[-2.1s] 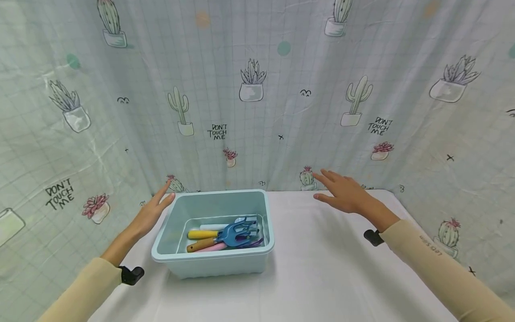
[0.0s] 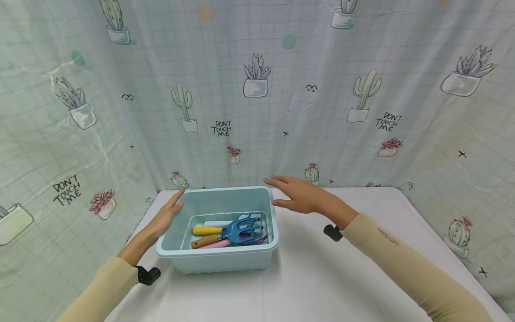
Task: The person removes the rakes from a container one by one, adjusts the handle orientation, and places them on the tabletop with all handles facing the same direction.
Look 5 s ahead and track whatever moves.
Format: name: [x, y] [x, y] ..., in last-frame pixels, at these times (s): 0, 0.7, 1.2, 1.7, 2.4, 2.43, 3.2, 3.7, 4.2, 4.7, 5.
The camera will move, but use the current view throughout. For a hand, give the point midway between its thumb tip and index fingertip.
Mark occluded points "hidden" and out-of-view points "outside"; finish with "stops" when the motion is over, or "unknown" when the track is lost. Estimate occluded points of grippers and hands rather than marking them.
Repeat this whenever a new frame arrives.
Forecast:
blue rake with wooden handle: [225, 235] [225, 235] [225, 235] [225, 235] [225, 235] [225, 235] [225, 235] [224, 235] [226, 231] [224, 226] [222, 219]
right hand: [266, 193] [249, 191] [235, 187] [220, 196] [207, 224] [207, 225] [210, 237] [213, 237] [214, 234] [211, 228] [207, 222]

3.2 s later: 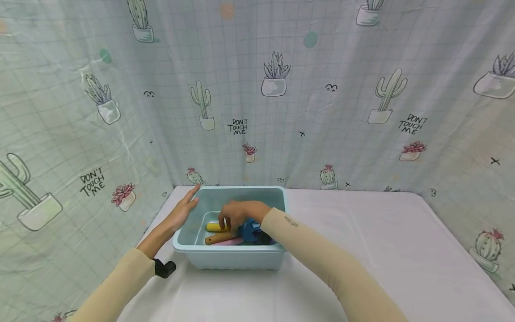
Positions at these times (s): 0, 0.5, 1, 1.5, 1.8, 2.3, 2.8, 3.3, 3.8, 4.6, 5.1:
blue rake with wooden handle: [237, 233] [238, 233] [239, 229] [238, 224] [237, 217] [241, 201] [252, 193] [276, 189] [302, 186] [338, 201] [340, 216]
right hand: [224, 234] [226, 235] [228, 232] [225, 225] [222, 219] [225, 204] [237, 195] [262, 190] [287, 189] [323, 201] [328, 217]

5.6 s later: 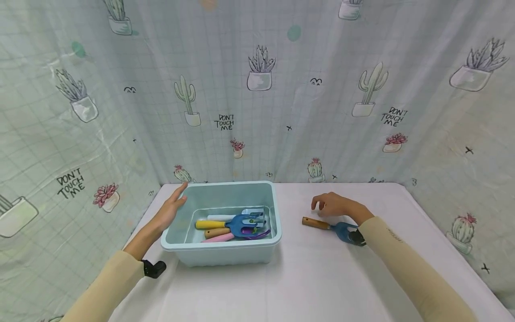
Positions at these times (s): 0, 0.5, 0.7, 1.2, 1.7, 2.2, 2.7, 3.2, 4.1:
blue rake with wooden handle: [333, 227] [331, 224] [329, 221] [328, 216] stops
right hand: [315, 214] [316, 224] [315, 221] [313, 216] [314, 217] [313, 216] [304, 199] [287, 187] [262, 181]

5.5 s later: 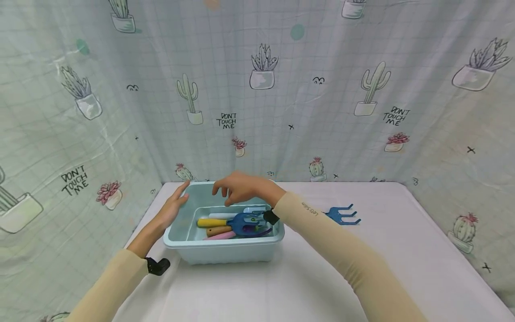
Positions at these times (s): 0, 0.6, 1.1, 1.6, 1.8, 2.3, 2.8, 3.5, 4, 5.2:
blue rake with yellow handle: [232, 223] [232, 223] [232, 223] [232, 223] [232, 223] [232, 223] [232, 222] [232, 221] [231, 219] [227, 213]
right hand: [217, 202] [209, 210] [211, 214] [213, 217] [213, 219] [213, 222] [214, 224] [215, 225] [214, 221] [209, 218]

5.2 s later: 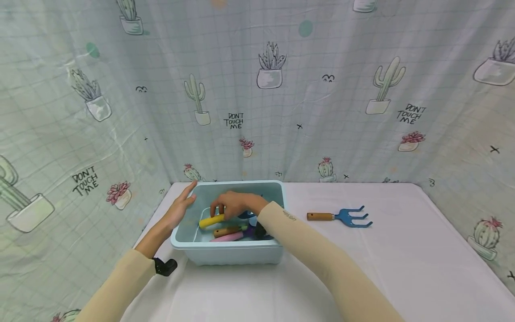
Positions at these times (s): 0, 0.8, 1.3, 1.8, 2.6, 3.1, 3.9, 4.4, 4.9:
blue rake with yellow handle: [234, 214] [234, 209] [243, 199] [255, 192] [284, 184] [306, 185] [333, 190] [345, 206] [348, 222]
right hand: [216, 219] [216, 214] [226, 204] [240, 196] [268, 188] [287, 189] [315, 192] [327, 207] [330, 223]

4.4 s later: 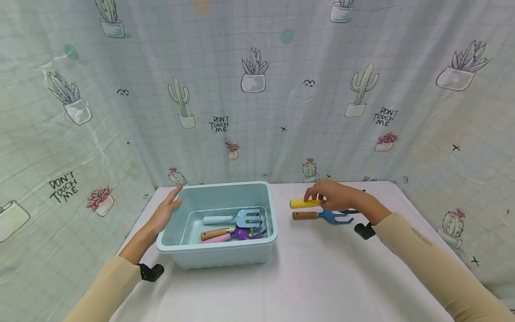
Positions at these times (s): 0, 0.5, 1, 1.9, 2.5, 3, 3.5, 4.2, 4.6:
blue rake with yellow handle: [327, 203] [331, 219] [331, 230] [332, 234] stops
right hand: [311, 205] [315, 221] [316, 230] [316, 234] [317, 235] [316, 233] [313, 220] [278, 193] [257, 190]

